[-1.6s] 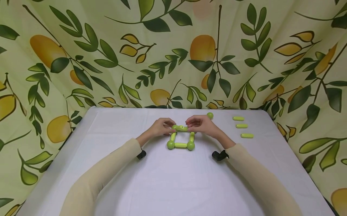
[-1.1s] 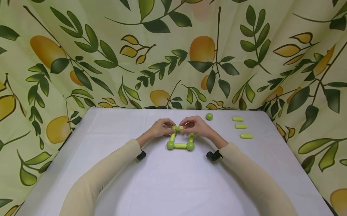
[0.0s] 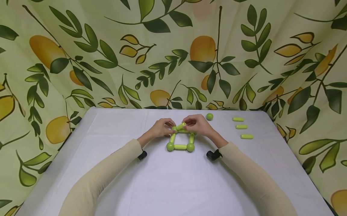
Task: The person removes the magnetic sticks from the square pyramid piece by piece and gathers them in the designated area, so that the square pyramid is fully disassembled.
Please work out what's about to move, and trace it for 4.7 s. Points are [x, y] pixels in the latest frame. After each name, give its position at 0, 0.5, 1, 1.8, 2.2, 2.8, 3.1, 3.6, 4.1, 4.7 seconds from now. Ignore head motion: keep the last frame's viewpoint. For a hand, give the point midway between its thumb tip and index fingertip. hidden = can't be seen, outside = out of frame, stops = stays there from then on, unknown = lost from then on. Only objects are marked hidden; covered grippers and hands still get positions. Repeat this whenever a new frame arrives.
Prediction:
lime green magnetic stick: [181, 126] [181, 125] [196, 118] [231, 123] [246, 127] [253, 141] [251, 144] stops
right hand: [185, 126] [186, 123] [200, 117] [237, 124] [253, 129] [261, 143] [259, 146] [258, 146] [260, 139] [235, 130]

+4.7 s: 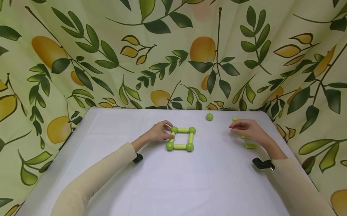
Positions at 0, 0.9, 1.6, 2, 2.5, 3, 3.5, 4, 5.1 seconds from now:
lime green magnetic stick: [191, 138] [191, 138] [190, 138] [190, 138] [190, 138] [190, 138] [190, 138] [192, 137] [228, 133]
left hand: [175, 133] [175, 134] [185, 129] [191, 129] stops
right hand: [235, 130] [197, 138] [194, 138] [193, 139] [193, 139] [193, 139] [193, 140] [193, 140] [230, 135]

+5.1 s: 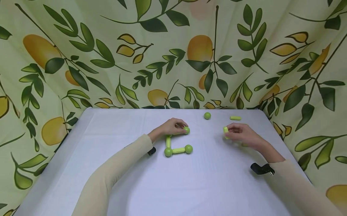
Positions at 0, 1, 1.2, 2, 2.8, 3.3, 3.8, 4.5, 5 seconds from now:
lime green magnetic stick: [226, 132] [255, 122] [254, 121] [252, 119] stops
left hand: [188, 130] [188, 131] [188, 131] [188, 130] [189, 130] [181, 131] [177, 134] stops
right hand: [228, 134] [258, 124] [256, 122] [254, 120] [256, 118] [252, 119] [231, 125] [201, 131] [187, 132]

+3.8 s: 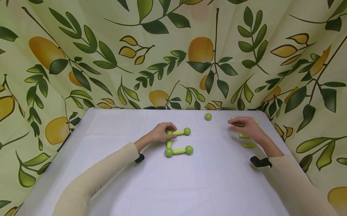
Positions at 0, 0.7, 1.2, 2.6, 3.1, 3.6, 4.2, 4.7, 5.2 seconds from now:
green magnetic ball: [187, 131] [187, 131] [187, 132] [197, 127] [213, 124] [219, 120] [218, 118] stops
right hand: [232, 126] [202, 132] [188, 133] [198, 128] [215, 125] [222, 120] [221, 118] stops

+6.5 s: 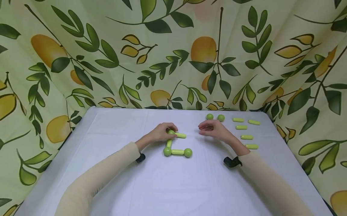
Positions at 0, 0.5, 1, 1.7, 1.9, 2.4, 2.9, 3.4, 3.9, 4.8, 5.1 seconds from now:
lime green magnetic stick: [180, 136] [181, 135] [180, 135] [181, 135] [182, 134] [186, 129] [203, 129] [230, 128] [252, 129] [257, 130] [257, 130]
right hand: [201, 131] [191, 133] [184, 136] [184, 136] [184, 136] [189, 131] [206, 129] [234, 129] [259, 131] [263, 130] [263, 130]

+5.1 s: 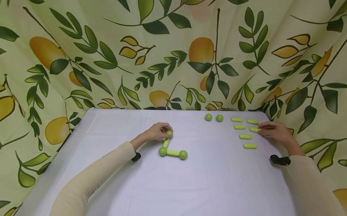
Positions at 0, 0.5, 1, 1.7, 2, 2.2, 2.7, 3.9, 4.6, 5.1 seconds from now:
green magnetic stick-and-ball frame: [168, 148] [168, 148] [168, 149] [168, 149] [166, 149] [164, 148] [162, 145] stops
green magnetic ball: [169, 134] [170, 134] [169, 134] [170, 135] [172, 135] [174, 136] [178, 136] [185, 131] [207, 128] [211, 127]
left hand: [173, 135] [173, 135] [173, 136] [168, 144] [168, 143] [168, 141] stops
right hand: [262, 130] [259, 126] [243, 125] [221, 134] [212, 135] [207, 134] [189, 135] [185, 132] [209, 128] [213, 127]

